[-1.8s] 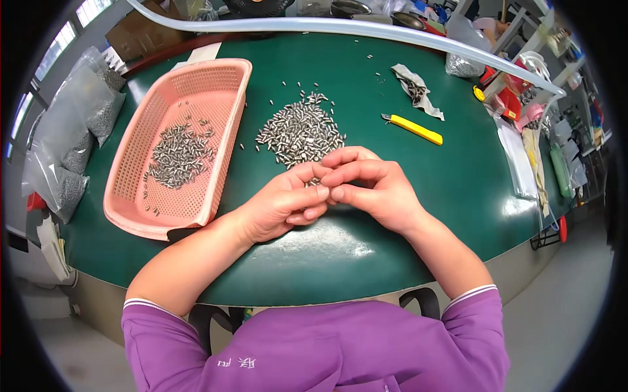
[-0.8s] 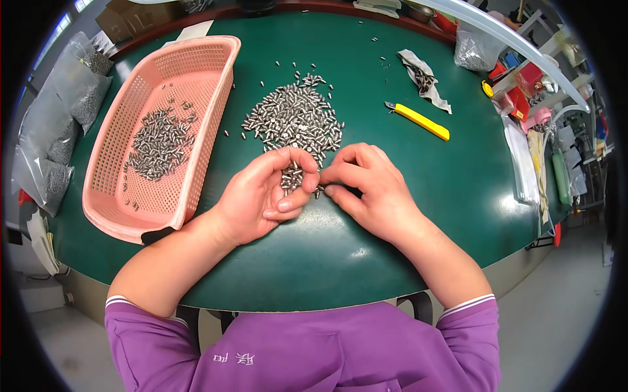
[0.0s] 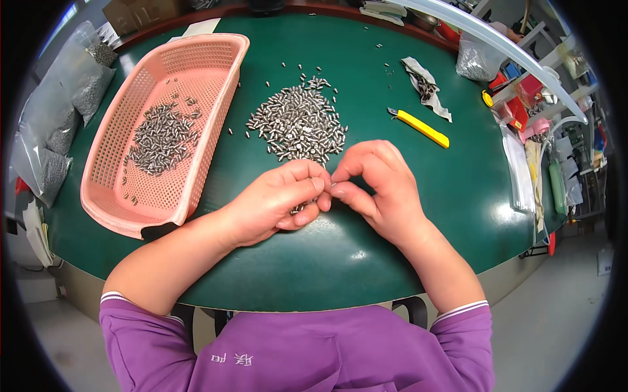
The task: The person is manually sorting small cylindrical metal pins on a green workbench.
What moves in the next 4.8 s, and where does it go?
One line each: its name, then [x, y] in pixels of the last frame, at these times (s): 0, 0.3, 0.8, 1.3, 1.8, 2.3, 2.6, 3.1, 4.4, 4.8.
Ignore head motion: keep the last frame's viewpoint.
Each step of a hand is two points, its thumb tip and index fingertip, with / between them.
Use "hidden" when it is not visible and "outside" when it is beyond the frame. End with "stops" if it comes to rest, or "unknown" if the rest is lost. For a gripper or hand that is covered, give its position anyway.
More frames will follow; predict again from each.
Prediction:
handful of small metal pins: [298, 207] [305, 184] [301, 195] [296, 181] [307, 180] [301, 200] [302, 197] [297, 202] [298, 186] [306, 181]
small metal pin: [331, 185] [329, 191] [316, 178] hidden hidden hidden hidden hidden hidden hidden
small metal pin: hidden hidden hidden hidden hidden hidden [335, 172] [323, 176] hidden hidden
left hand: [320, 180]/[328, 186] [323, 184]/[328, 191] [309, 168]/[322, 182] [298, 155]/[311, 170] [325, 187]/[330, 178] [316, 173]/[324, 180] [313, 173]/[325, 179] [319, 175]/[327, 178] [303, 157]/[314, 170] [325, 186]/[328, 180]
right hand: [337, 187]/[343, 173] [334, 194]/[341, 178] [331, 196]/[331, 186] [336, 189]/[334, 179] [333, 188]/[333, 180] [339, 185]/[333, 173] [342, 175]/[343, 168] [342, 175]/[334, 157] [333, 199]/[336, 189] [334, 188]/[332, 177]

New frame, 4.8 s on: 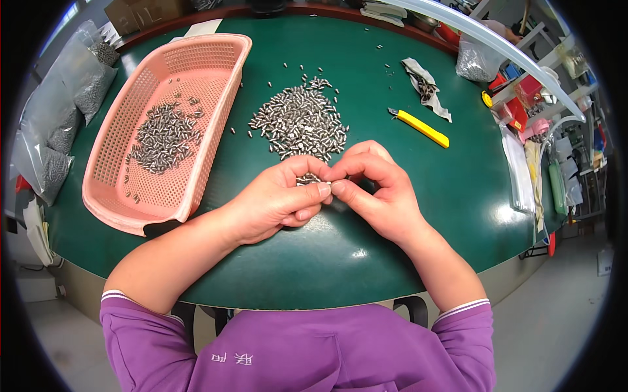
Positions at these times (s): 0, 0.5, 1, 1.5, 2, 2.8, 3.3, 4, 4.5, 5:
handful of small metal pins: [308, 179] [306, 196] [307, 178] [305, 191] [299, 194] [304, 194] [302, 187] [302, 197] [300, 185] [305, 178]
small metal pin: hidden hidden [330, 182] [318, 172] hidden hidden hidden hidden hidden hidden
small metal pin: hidden hidden hidden hidden [335, 169] [322, 174] hidden hidden hidden hidden
left hand: [327, 184]/[330, 179] [319, 174]/[331, 179] [326, 182]/[329, 177] [311, 164]/[326, 177] [315, 166]/[323, 170] [315, 170]/[327, 175] [310, 155]/[318, 170] [319, 169]/[324, 177] [306, 156]/[320, 170] [326, 181]/[329, 179]
right hand: [335, 186]/[334, 176] [332, 181]/[333, 172] [334, 183]/[336, 173] [342, 175]/[332, 158] [340, 176]/[342, 166] [328, 193]/[330, 180] [332, 190]/[335, 180] [340, 181]/[342, 171] [328, 196]/[331, 186] [338, 178]/[337, 170]

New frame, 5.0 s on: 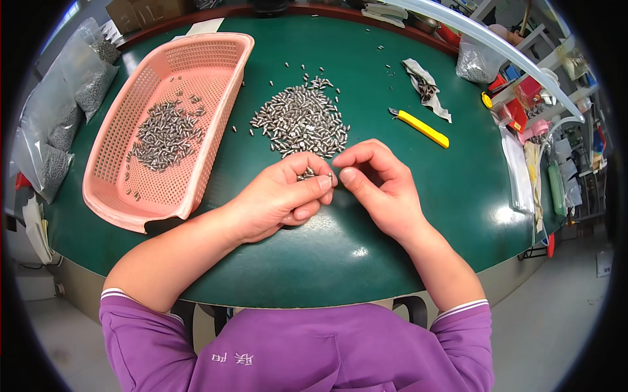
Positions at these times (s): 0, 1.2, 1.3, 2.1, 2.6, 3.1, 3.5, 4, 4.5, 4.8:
handful of small metal pins: [306, 176] [296, 182] [297, 181] [302, 196] [299, 183] [304, 199] [306, 176] [305, 194] [302, 185] [302, 185]
left hand: [327, 180]/[330, 178] [301, 154]/[317, 167] [303, 154]/[318, 167] [321, 169]/[327, 179] [305, 154]/[320, 168] [323, 174]/[330, 183] [325, 176]/[330, 179] [317, 166]/[328, 182] [306, 156]/[322, 173] [306, 156]/[320, 171]
right hand: [339, 177]/[338, 169] [327, 191]/[332, 181] [330, 190]/[334, 182] [341, 172]/[340, 161] [339, 180]/[334, 165] [342, 177]/[344, 167] [335, 181]/[334, 172] [346, 173]/[338, 155] [341, 176]/[339, 163] [344, 173]/[341, 159]

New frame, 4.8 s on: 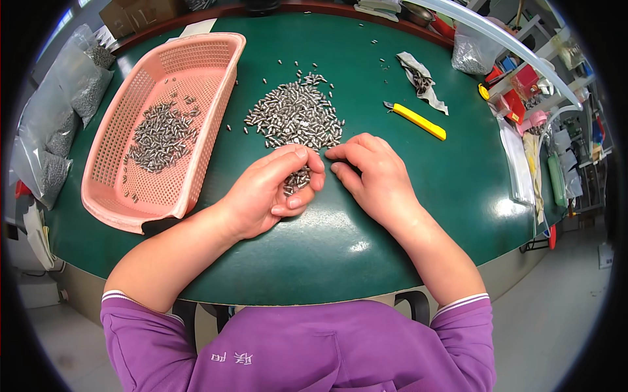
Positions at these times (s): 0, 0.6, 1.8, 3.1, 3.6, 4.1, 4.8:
left hand: [301, 152]/[316, 166] [312, 160]/[320, 166] [309, 156]/[321, 168] [306, 155]/[323, 168] [310, 157]/[321, 167] [315, 162]/[322, 168] [313, 161]/[323, 169]
right hand: [341, 168]/[337, 154] [339, 165]/[340, 155] [344, 162]/[343, 153] [350, 158]/[340, 144] [339, 166]/[339, 157] [346, 155]/[336, 142] [345, 160]/[346, 152]

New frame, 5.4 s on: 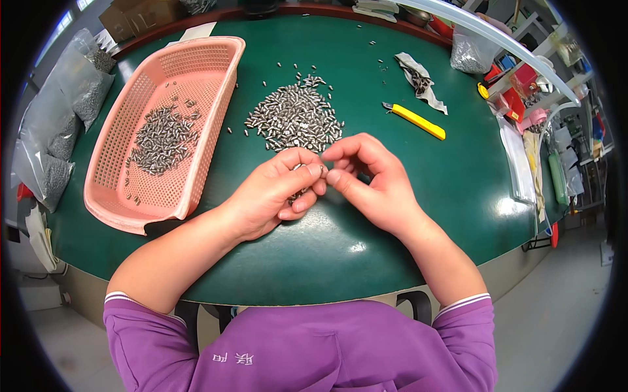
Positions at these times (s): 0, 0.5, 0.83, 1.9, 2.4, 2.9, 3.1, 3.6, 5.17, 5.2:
handful of small metal pins: [298, 191] [299, 184] [299, 188] [300, 184] [298, 170] [298, 190] [299, 185] [299, 181] [299, 173] [300, 173]
left hand: [315, 166]/[321, 169] [304, 154]/[321, 170] [311, 163]/[323, 170] [305, 155]/[322, 171] [318, 168]/[322, 167] [313, 164]/[322, 168] [307, 158]/[322, 168] [301, 152]/[321, 167] [319, 174]/[322, 170] [318, 174]/[322, 170]
right hand: [332, 172]/[331, 156] [350, 158]/[345, 144] [350, 160]/[352, 153] [352, 156]/[345, 138] [337, 164]/[338, 156] [346, 154]/[341, 141] [350, 152]/[343, 137] [346, 163]/[339, 148] [330, 176]/[329, 168] [330, 175]/[329, 167]

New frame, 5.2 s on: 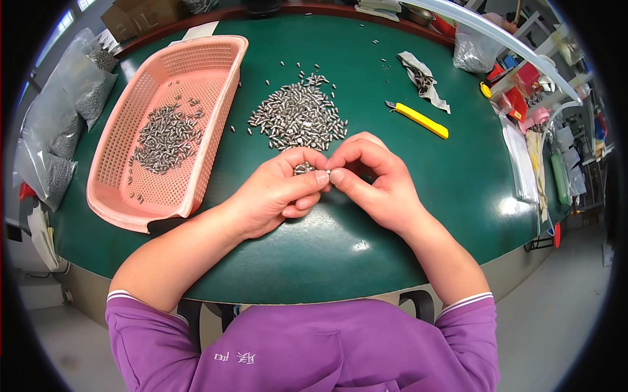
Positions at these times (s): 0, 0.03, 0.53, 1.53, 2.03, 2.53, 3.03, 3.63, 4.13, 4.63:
handful of small metal pins: [303, 171] [303, 171] [303, 185] [302, 187] [289, 165] [140, 99] hidden hidden hidden hidden
left hand: [322, 172]/[326, 168] [322, 172]/[326, 168] [315, 158]/[321, 169] [314, 165]/[319, 171] [287, 135]/[303, 153] [137, 72]/[148, 73] [202, 152]/[190, 121] [187, 133]/[181, 110] [181, 128]/[175, 106] [284, 170]/[297, 149]
right hand: [333, 174]/[333, 166] [334, 173]/[333, 165] [331, 171]/[326, 154] [334, 172]/[330, 163] [339, 151]/[336, 141] [334, 156]/[330, 150] [339, 151]/[337, 144] [334, 160]/[332, 151] [330, 158]/[327, 153] [334, 138]/[332, 128]

